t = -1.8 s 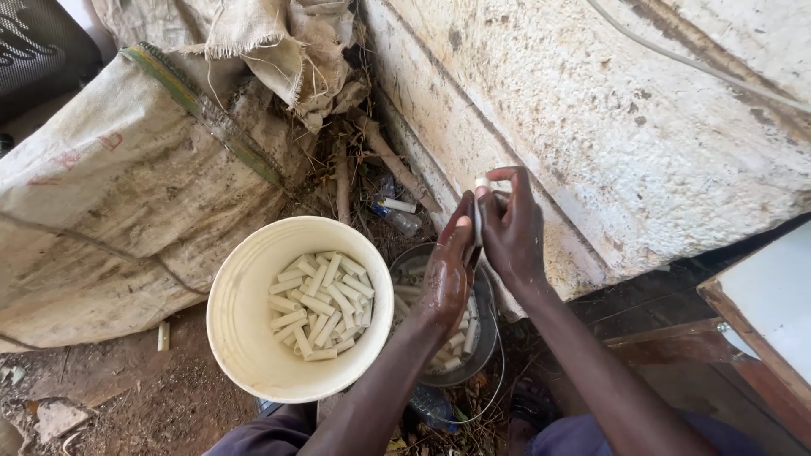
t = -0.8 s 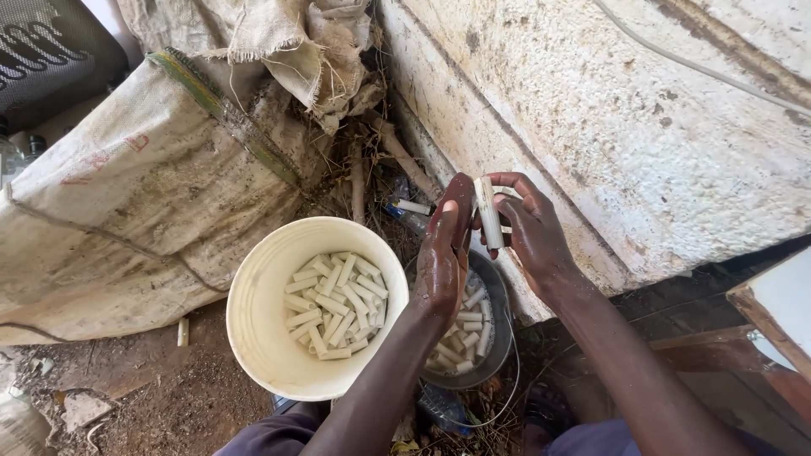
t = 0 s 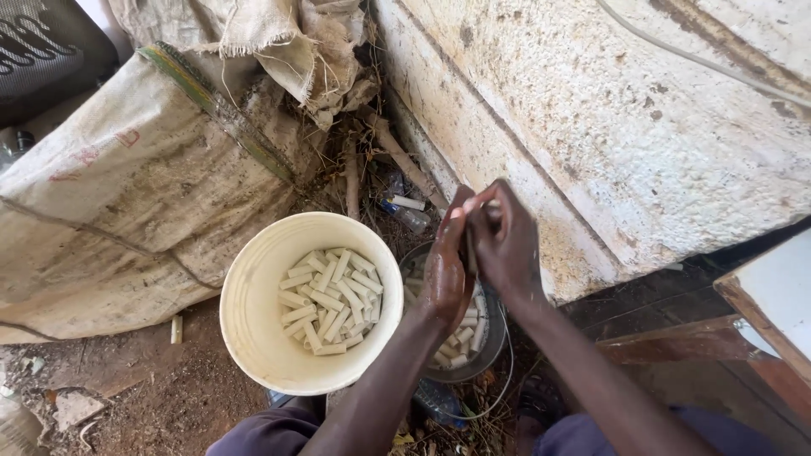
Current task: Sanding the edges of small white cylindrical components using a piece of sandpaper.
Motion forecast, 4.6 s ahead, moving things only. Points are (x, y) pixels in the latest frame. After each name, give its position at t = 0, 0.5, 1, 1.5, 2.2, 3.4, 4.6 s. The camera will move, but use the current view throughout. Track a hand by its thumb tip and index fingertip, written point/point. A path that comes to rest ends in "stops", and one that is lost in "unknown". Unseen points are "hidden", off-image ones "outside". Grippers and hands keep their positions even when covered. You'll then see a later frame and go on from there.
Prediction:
small white tube: (474, 209) (485, 207) (496, 205) (481, 212) (483, 217) (471, 228) (484, 222)
dark red sandpaper piece: (461, 209) (466, 205) (452, 203) (462, 202) (451, 217) (458, 232) (450, 230)
left hand: (463, 219)/(488, 213) (478, 227)/(504, 208) (440, 231)/(448, 208) (457, 202)/(461, 171) (438, 203)/(427, 185) (445, 196)/(460, 219) (435, 187)/(471, 214)
right hand: (493, 179)/(494, 180) (476, 209)/(476, 211) (510, 177)/(491, 177) (489, 177)/(478, 182) (489, 182)/(466, 189) (477, 192)/(469, 192) (492, 191)/(471, 188)

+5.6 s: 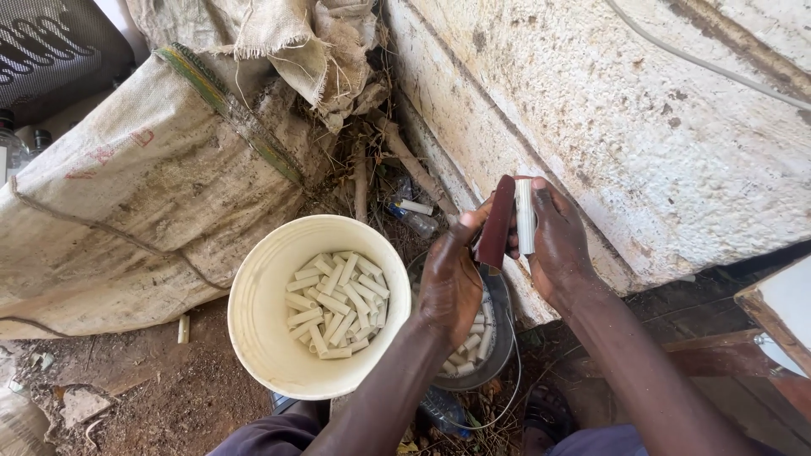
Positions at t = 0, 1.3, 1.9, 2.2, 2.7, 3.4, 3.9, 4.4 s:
small white tube: (525, 217) (510, 204) (508, 198) (502, 202) (475, 232) (487, 227) (504, 206) (484, 228)
dark red sandpaper piece: (497, 222) (454, 204) (473, 223) (467, 224) (448, 214) (462, 205) (453, 220) (445, 199)
left hand: (470, 227)/(499, 206) (462, 217)/(465, 190) (452, 215)/(481, 213) (449, 209)/(476, 205) (436, 214)/(459, 200) (442, 218)/(464, 207) (425, 212)/(455, 198) (427, 207)/(445, 195)
right hand: (542, 182)/(516, 182) (491, 203)/(500, 189) (485, 209)/(488, 204) (480, 202)/(484, 205) (465, 218)/(465, 218) (473, 209)/(477, 216) (496, 200)/(497, 205) (472, 221)/(467, 220)

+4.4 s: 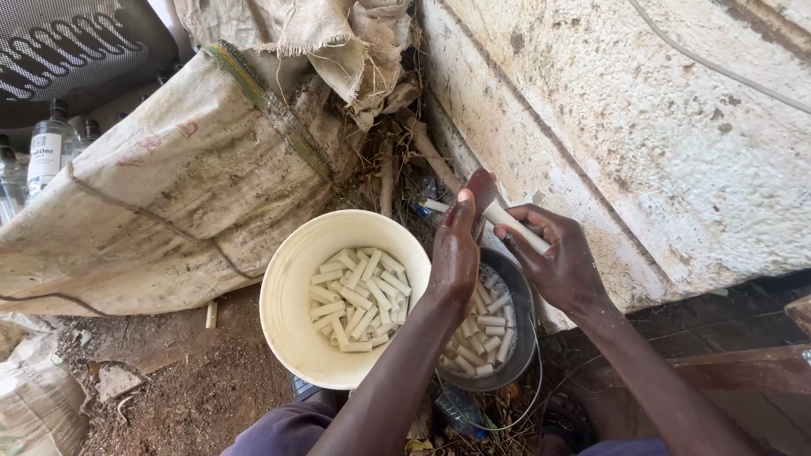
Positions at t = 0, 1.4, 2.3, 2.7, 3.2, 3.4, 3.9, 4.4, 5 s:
small white tube: (517, 228) (527, 218) (537, 209) (543, 209) (529, 214) (542, 207) (526, 205) (515, 217) (515, 201)
dark red sandpaper piece: (478, 199) (489, 210) (493, 203) (496, 204) (492, 198) (474, 192) (479, 192) (486, 193) (487, 203)
left hand: (461, 205)/(477, 195) (471, 208)/(492, 193) (469, 206)/(487, 191) (474, 202)/(498, 186) (475, 205)/(487, 190) (452, 188)/(462, 184) (455, 193)/(482, 177) (486, 173)/(493, 172) (465, 193)/(492, 190)
right hand: (505, 221)/(499, 220) (513, 224)/(520, 221) (551, 192)/(533, 205) (524, 214)/(527, 209) (515, 217)/(527, 214) (533, 199)/(530, 200) (516, 205)/(518, 191) (520, 212)/(508, 208) (516, 223)/(513, 237)

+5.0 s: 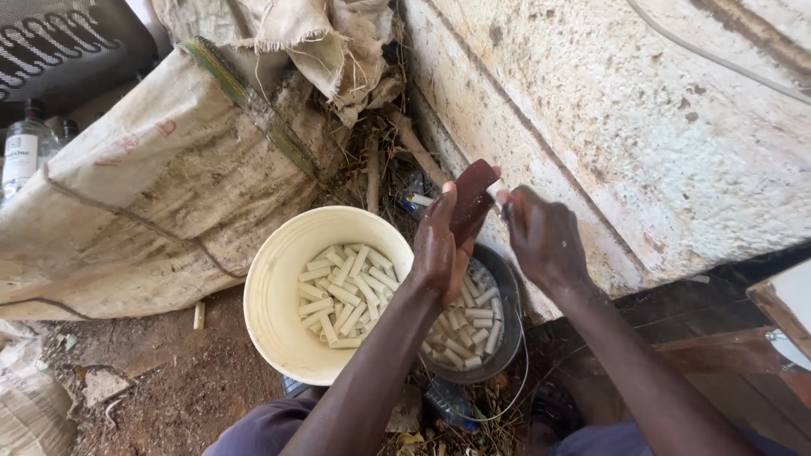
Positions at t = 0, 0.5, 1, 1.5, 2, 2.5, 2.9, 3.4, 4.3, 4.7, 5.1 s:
small white tube: (499, 195) (505, 224) (512, 188) (510, 210) (502, 208) (506, 212) (519, 204) (502, 202) (522, 204) (510, 203) (516, 194)
left hand: (449, 188)/(477, 185) (439, 191)/(475, 185) (443, 188)/(474, 179) (431, 187)/(463, 180) (440, 186)/(476, 174) (441, 194)/(473, 191) (431, 181)/(464, 178) (430, 184)/(465, 173) (496, 211)/(495, 185) (481, 209)/(486, 186) (479, 200)/(482, 179)
right hand: (501, 217)/(499, 231) (503, 197)/(484, 238) (525, 183)/(523, 213) (522, 192)/(490, 207) (494, 211)/(497, 200) (489, 228)/(494, 216) (510, 203)/(520, 188) (494, 207)/(502, 187) (516, 210)/(505, 196) (502, 209)/(493, 197) (510, 199)/(503, 177)

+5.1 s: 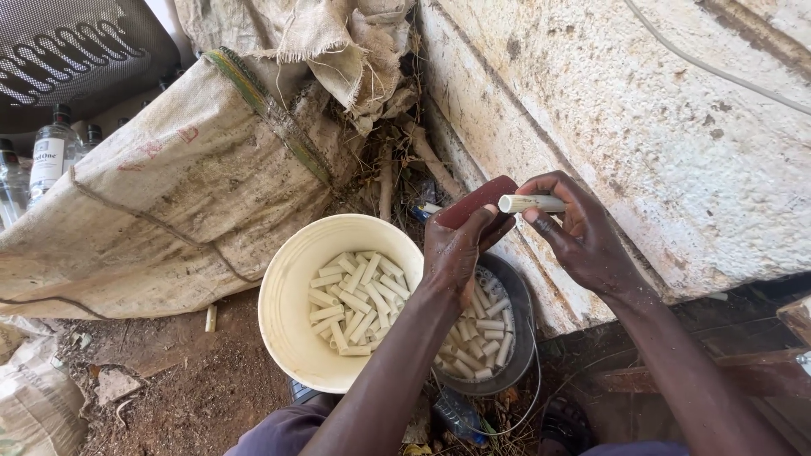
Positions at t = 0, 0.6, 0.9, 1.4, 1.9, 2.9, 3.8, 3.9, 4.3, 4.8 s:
small white tube: (531, 204) (512, 230) (522, 240) (536, 213) (532, 204) (525, 214) (522, 226) (521, 226) (514, 228) (504, 220)
dark red sandpaper piece: (476, 204) (488, 208) (487, 212) (471, 201) (496, 201) (487, 215) (483, 210) (483, 209) (477, 205) (476, 204)
left hand: (494, 209)/(497, 188) (494, 198)/(490, 205) (466, 201)/(478, 206) (454, 188)/(465, 188) (493, 198)/(499, 184) (464, 207)/(494, 201) (463, 193)/(503, 177) (461, 195)/(501, 181) (450, 200)/(482, 181) (460, 189)/(496, 172)
right hand: (525, 209)/(518, 186) (509, 235)/(499, 225) (514, 249)/(502, 233) (537, 221)/(526, 196) (520, 211)/(512, 198) (512, 221)/(513, 215) (524, 203)/(509, 226) (523, 205)/(508, 230) (519, 209)/(501, 226) (501, 228)/(503, 210)

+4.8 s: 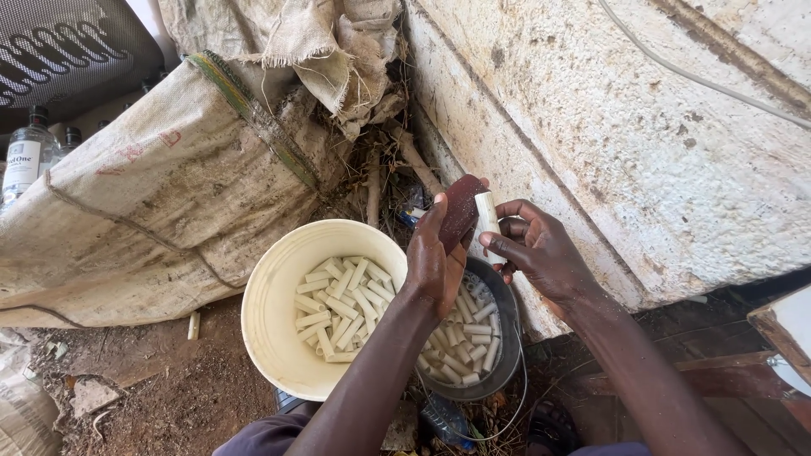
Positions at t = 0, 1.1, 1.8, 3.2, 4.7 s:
small white tube: (489, 227) (502, 220) (503, 222) (487, 265) (469, 236)
dark red sandpaper piece: (460, 212) (476, 210) (465, 218) (510, 236) (513, 254)
left hand: (445, 197)/(480, 179) (456, 206)/(478, 203) (487, 221)/(479, 209) (514, 229)/(526, 215) (466, 202)/(489, 206)
right hand: (485, 235)/(488, 217) (500, 215)/(496, 210) (495, 225)/(504, 216) (492, 217)/(489, 208) (485, 213)/(490, 225)

